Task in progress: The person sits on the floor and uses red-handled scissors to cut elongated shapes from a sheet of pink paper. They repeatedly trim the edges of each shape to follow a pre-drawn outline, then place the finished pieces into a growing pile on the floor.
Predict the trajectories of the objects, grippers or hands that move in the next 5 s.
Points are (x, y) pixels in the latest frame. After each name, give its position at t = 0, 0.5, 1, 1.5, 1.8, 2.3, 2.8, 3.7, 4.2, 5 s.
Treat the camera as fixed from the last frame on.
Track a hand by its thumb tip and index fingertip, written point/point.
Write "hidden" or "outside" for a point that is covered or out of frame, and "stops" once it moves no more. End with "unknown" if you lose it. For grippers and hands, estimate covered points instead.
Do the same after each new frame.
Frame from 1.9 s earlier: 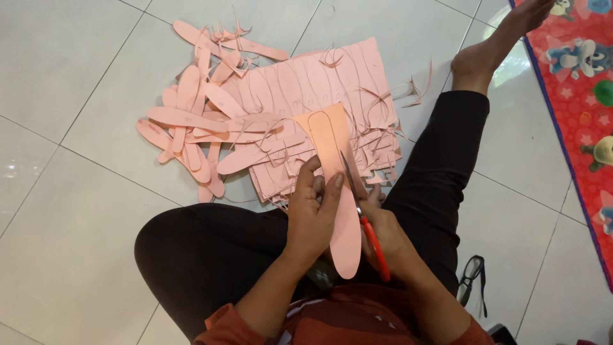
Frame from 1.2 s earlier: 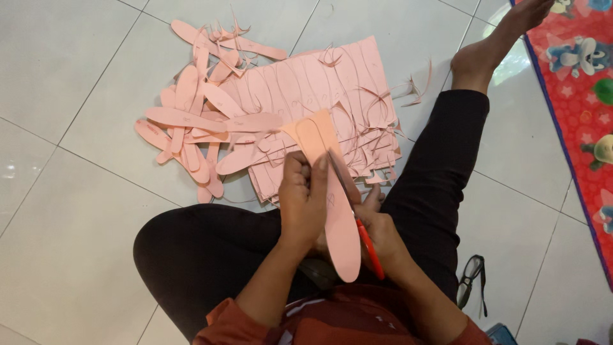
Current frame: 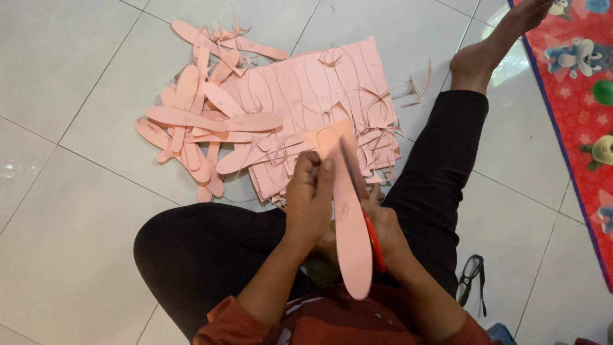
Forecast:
red-handled scissors: (364, 209) (366, 205) (364, 204) (370, 204) (371, 206) (372, 207) (373, 211) (366, 173) (361, 180) (364, 191)
elongated pink paper shape marked 8: (346, 211) (353, 234) (351, 235) (345, 246) (345, 247) (333, 249) (323, 251) (301, 186) (311, 213) (287, 198)
left hand: (332, 160)/(333, 163) (349, 171)/(341, 180) (347, 170)/(339, 181) (355, 181)/(346, 191) (356, 182)/(347, 191) (354, 185)/(349, 190) (352, 192)/(337, 201) (344, 164)/(351, 159) (342, 175)/(343, 149) (329, 170)/(338, 159)
right hand: (346, 219)/(347, 216) (348, 220)/(350, 175) (350, 218)/(351, 203) (362, 214)/(351, 201) (366, 216)/(354, 205) (360, 216)/(350, 206) (363, 223)/(353, 199) (360, 176)/(344, 189) (358, 185)/(339, 177) (361, 194)/(345, 203)

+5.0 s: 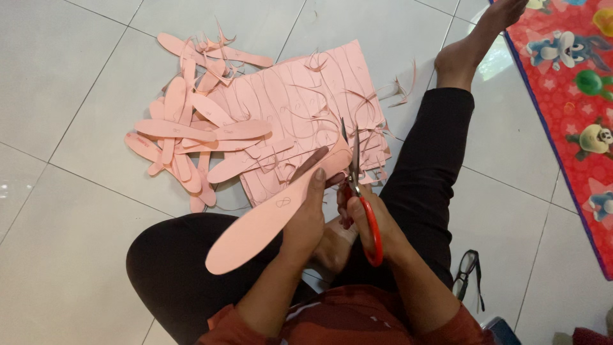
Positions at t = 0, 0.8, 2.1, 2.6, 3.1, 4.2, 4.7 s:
red-handled scissors: (357, 193) (353, 198) (352, 204) stops
elongated pink paper shape marked 8: (281, 204) (257, 179) (254, 142) (273, 116) (281, 112) (280, 109) (302, 118)
left hand: (321, 173)/(329, 162) (319, 167)/(319, 153) (323, 171)/(317, 163) (329, 173)/(297, 141) (330, 174)/(303, 140) (326, 173)/(300, 137) (331, 175)/(316, 146)
right hand: (354, 196)/(339, 205) (346, 204)/(346, 221) (348, 216)/(349, 224) (347, 210)/(335, 212) (347, 219)/(338, 213) (346, 212)/(357, 229) (343, 214)/(345, 213)

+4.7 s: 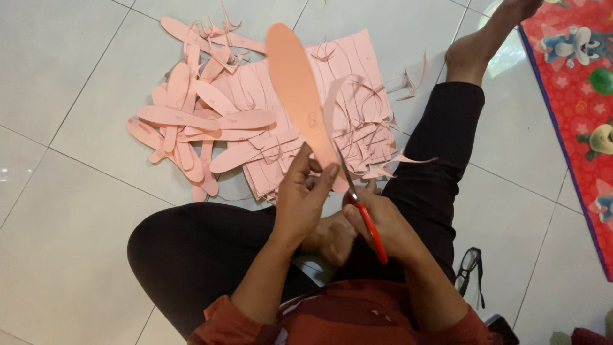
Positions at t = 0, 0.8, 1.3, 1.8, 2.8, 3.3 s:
red-handled scissors: (356, 199) (355, 196) (357, 156) (353, 148) (341, 148) (340, 147)
elongated pink paper shape marked 8: (307, 109) (310, 114) (298, 121) (286, 108) (241, 118) (241, 118)
left hand: (335, 169)/(320, 138) (338, 170)/(323, 141) (319, 166)/(301, 142) (307, 153)/(304, 146) (275, 145)/(266, 144) (292, 143)/(273, 123)
right hand: (345, 208)/(347, 207) (346, 201)/(351, 215) (339, 162)/(347, 180) (332, 154)/(346, 156) (328, 148)/(346, 149) (329, 146)/(347, 149)

